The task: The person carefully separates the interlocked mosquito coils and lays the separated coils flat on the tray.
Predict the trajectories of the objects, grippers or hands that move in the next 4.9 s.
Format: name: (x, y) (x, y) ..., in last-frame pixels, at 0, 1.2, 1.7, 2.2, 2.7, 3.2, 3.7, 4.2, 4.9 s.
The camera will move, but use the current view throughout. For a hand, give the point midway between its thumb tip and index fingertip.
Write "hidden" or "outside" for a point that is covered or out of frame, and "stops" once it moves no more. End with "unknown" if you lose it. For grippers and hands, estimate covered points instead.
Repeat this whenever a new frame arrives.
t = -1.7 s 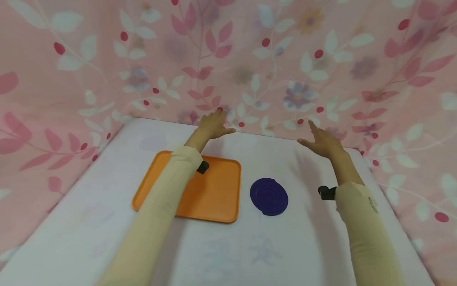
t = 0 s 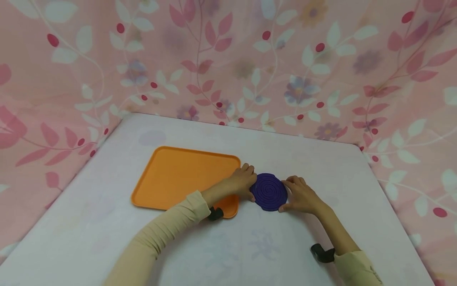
purple spiral mosquito coil: (268, 191) (270, 178) (270, 178) (272, 183) (271, 184) (270, 186) (272, 194) (271, 190) (267, 189)
purple spiral mosquito coil: (269, 192) (271, 179) (271, 179) (276, 184) (277, 184) (278, 187) (281, 193) stops
left hand: (252, 192) (256, 170) (256, 170) (268, 172) (269, 173) (270, 173) (269, 185) (266, 178) (265, 176)
right hand: (280, 197) (285, 175) (284, 176) (273, 173) (275, 175) (278, 178) (275, 182) (275, 176) (279, 172)

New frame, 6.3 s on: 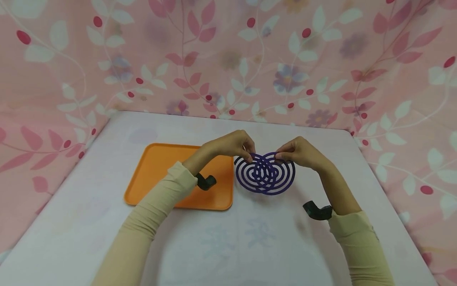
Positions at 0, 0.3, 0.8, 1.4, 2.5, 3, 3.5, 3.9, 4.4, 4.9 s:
purple spiral mosquito coil: (254, 172) (253, 170) (253, 170) (252, 170) (250, 160) (247, 157) (248, 158) (244, 155) (243, 154) (237, 154)
purple spiral mosquito coil: (275, 173) (274, 170) (274, 171) (274, 171) (276, 159) (276, 157) (277, 157) (283, 155) stops
left hand: (252, 161) (249, 159) (248, 159) (247, 159) (241, 150) (237, 147) (238, 148) (234, 145) (232, 145) (227, 146)
right hand: (274, 157) (274, 154) (274, 155) (275, 155) (282, 145) (283, 143) (284, 143) (291, 140) stops

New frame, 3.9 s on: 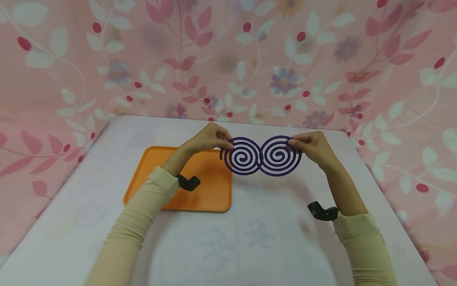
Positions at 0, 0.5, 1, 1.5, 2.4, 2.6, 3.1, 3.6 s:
purple spiral mosquito coil: (242, 156) (240, 155) (234, 156) (217, 151) (194, 166) (194, 167) (196, 169) (180, 168)
left hand: (232, 147) (229, 146) (225, 147) (209, 150) (195, 171) (196, 177) (194, 181) (180, 181)
right hand: (287, 141) (287, 141) (289, 142) (293, 142) (295, 145) (295, 146) (295, 147) (289, 147)

